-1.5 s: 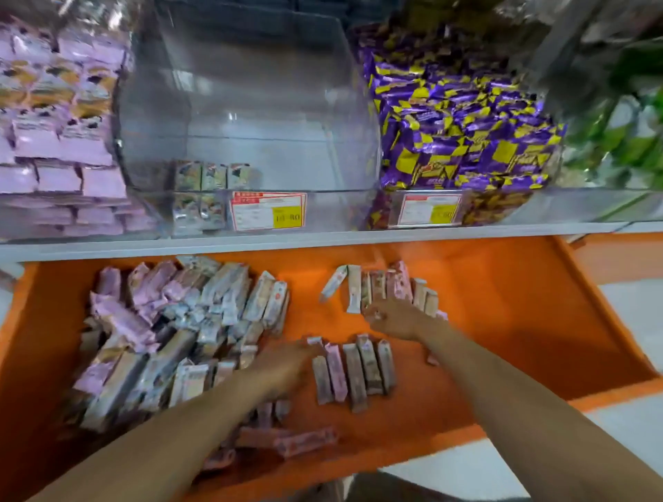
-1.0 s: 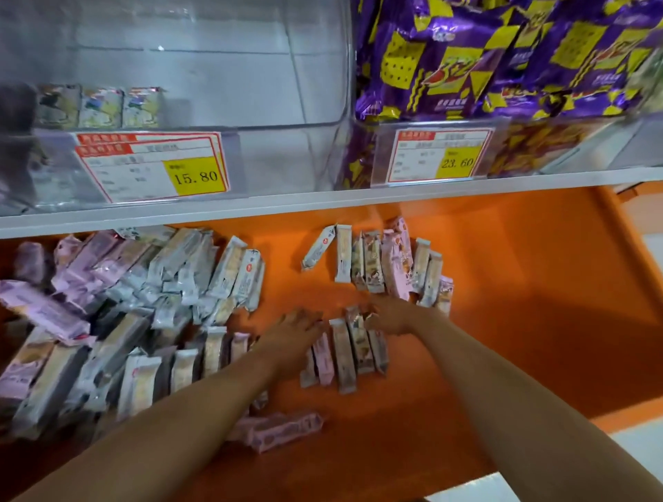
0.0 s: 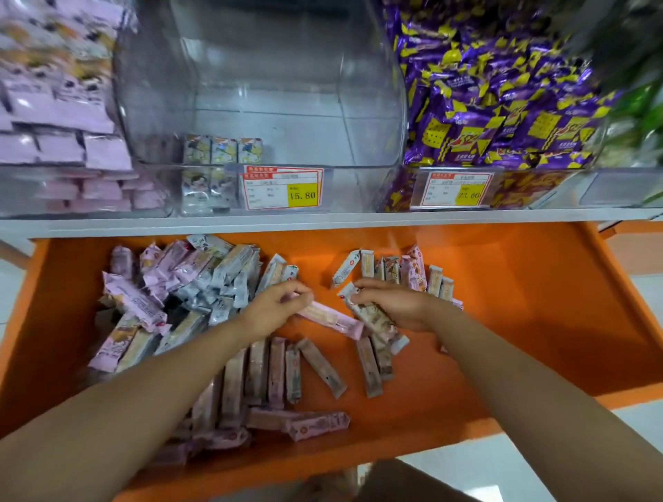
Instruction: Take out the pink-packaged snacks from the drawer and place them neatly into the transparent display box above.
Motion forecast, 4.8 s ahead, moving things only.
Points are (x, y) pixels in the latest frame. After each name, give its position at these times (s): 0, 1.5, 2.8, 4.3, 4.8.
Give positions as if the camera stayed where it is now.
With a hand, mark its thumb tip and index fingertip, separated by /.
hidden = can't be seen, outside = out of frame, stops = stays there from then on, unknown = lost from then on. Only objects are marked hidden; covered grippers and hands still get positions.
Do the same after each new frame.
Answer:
pink snack packet: (328, 318) outside outside outside outside
white snack packet: (373, 319) (126, 212) (123, 58) (270, 153) (270, 153)
left hand: (315, 298)/(316, 299) outside (15, 25)/outside (4, 61)/(7, 47) outside
right hand: (349, 295)/(349, 279) (123, 189)/(130, 146) (130, 36)/(154, 23) (101, 13)/(109, 14) outside

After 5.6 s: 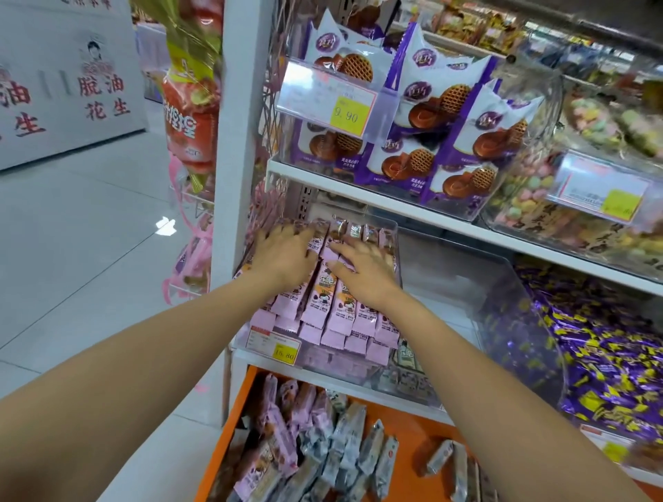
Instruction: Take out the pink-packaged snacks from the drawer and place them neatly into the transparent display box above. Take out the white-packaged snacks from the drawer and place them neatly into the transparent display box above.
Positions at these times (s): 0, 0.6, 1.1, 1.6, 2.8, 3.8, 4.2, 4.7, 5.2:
pair of white snack packets: hidden hidden hidden hidden (391, 457) (396, 471) (445, 466) (497, 333) (468, 358)
left hand: (314, 247)/(314, 219) (312, 237)/(313, 222) (367, 297)/(371, 295) (370, 471)/(374, 431) (355, 437)/(357, 425) outside/(394, 492) outside/(438, 484) (444, 405)/(455, 369) (434, 406)/(451, 373)
right hand: (329, 259)/(329, 240) (331, 258)/(329, 240) (409, 301)/(395, 299) (439, 466)/(430, 458) (391, 462)/(399, 453) (405, 494)/(404, 461) (447, 454)/(445, 421) (495, 311)/(500, 295) (461, 354)/(458, 336)

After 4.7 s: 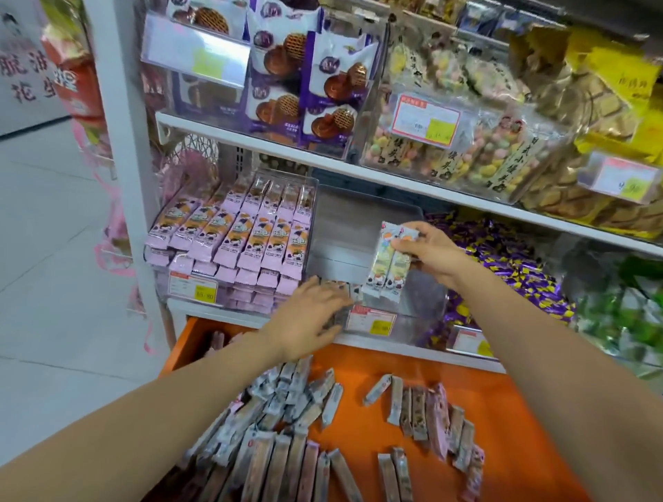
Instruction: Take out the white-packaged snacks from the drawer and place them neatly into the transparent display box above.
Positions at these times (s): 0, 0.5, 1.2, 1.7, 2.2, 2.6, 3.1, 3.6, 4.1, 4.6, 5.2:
pair of white snack packets: (391, 262) (383, 293) (378, 296) stops
white snack packet: hidden hidden hidden hidden hidden (278, 463) (299, 425) (306, 406) (319, 392) (351, 361) (415, 284)
white snack packet: hidden hidden hidden hidden hidden (261, 457) (272, 420) (273, 424) (294, 421) (317, 370) (341, 294)
left hand: (344, 322)/(355, 294) (336, 324)/(353, 299) (333, 324)/(353, 300) (290, 395)/(294, 389) (281, 440)/(276, 409) (268, 437)/(268, 423) (274, 401)/(279, 394) (294, 393)/(286, 396) (292, 412)/(299, 402) (321, 362)/(322, 337) (340, 289)/(336, 269)
right hand: (389, 244)/(395, 231) (376, 290)/(377, 277) (380, 284)/(377, 273) (322, 363)/(318, 372) (281, 438)/(286, 428) (271, 455)/(279, 443) (298, 395)/(297, 400) (305, 399)/(308, 391) (317, 380)/(314, 384) (352, 356)/(343, 351) (405, 273)/(430, 259)

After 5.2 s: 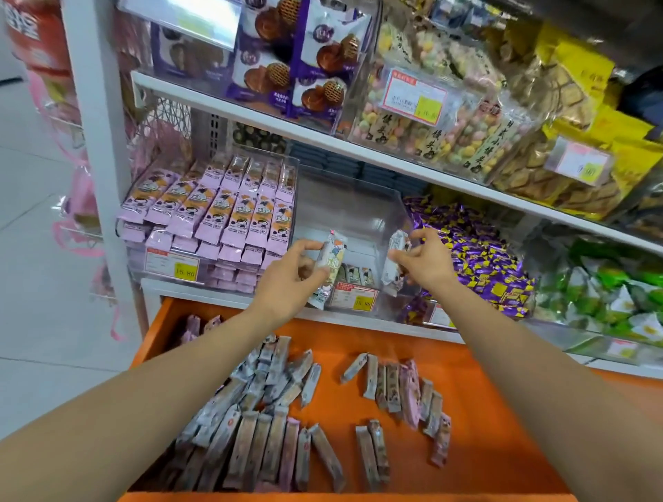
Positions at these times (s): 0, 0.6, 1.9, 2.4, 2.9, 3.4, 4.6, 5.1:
white snack packet: (395, 263) (389, 276) (380, 280) stops
white snack packet: (327, 270) (321, 263) (343, 236) (310, 232) (303, 235) (296, 238) stops
left hand: (326, 265)/(322, 246) (322, 262)/(316, 243) (283, 250)/(291, 232) (272, 262)/(281, 232) (272, 263)/(281, 234) (275, 301)/(283, 277) (257, 431)/(254, 399) (250, 419)/(265, 412)
right hand: (386, 252)/(409, 238) (381, 272)/(395, 275) (345, 239)/(353, 227) (305, 232)/(313, 228) (303, 243)/(303, 238) (326, 243)/(317, 243) (265, 424)/(278, 403) (283, 422)/(284, 401)

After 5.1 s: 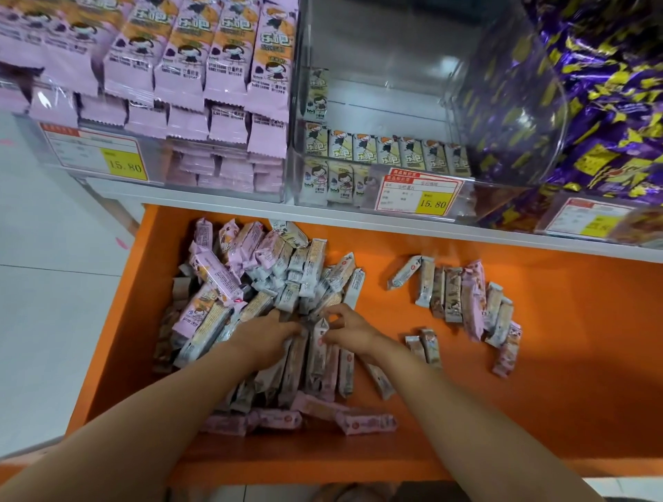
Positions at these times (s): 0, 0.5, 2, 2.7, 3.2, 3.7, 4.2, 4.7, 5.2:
pair of white snack packets: (316, 350) (319, 342) (316, 316) (397, 223) (413, 80) (358, 100) (362, 95) (351, 100) (351, 100)
left hand: (283, 337)/(300, 326) (281, 348)/(277, 337) (313, 295)/(300, 297) (296, 184)/(303, 208) (292, 183)/(306, 120) (288, 183)/(306, 136) (288, 182)/(309, 141) (291, 256)/(299, 232) (267, 325)/(271, 291)
right hand: (321, 340)/(322, 315) (327, 333)/(327, 311) (309, 355)/(323, 288) (405, 270)/(434, 208) (409, 104)/(448, 68) (344, 108)/(373, 95) (332, 119)/(361, 101) (369, 145)/(362, 141) (327, 314)/(325, 312)

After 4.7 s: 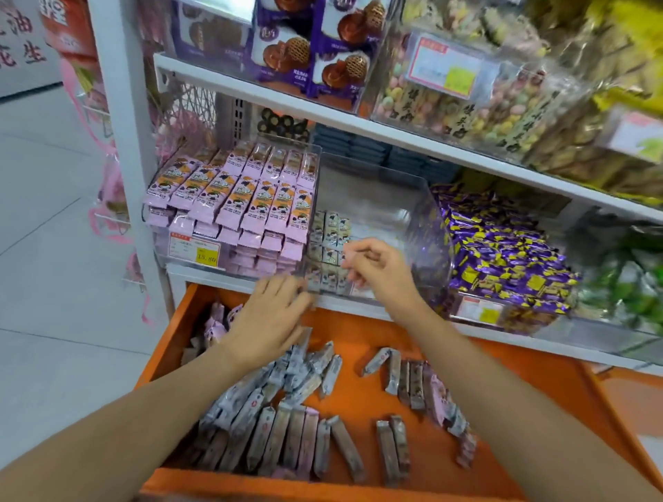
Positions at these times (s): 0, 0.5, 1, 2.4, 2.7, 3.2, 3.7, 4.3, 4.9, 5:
pair of white snack packets: hidden hidden hidden (296, 376) (299, 376) (302, 375) (304, 370) (317, 343) (381, 239) (378, 233)
left hand: (297, 319)/(303, 304) (260, 391)/(265, 363) (252, 395)/(252, 367) (292, 379)/(286, 370) (301, 379)/(293, 378) (305, 383)/(300, 376) (310, 369)/(303, 366) (327, 335)/(305, 338) (310, 262)/(316, 223) (307, 257)/(312, 219)
right hand: (347, 257)/(344, 255) (311, 383)/(309, 383) (266, 422)/(280, 397) (307, 363)/(314, 340) (307, 362)/(314, 340) (314, 360)/(313, 347) (315, 359)/(315, 349) (320, 370)/(336, 327) (380, 251)/(400, 233) (377, 239)/(397, 226)

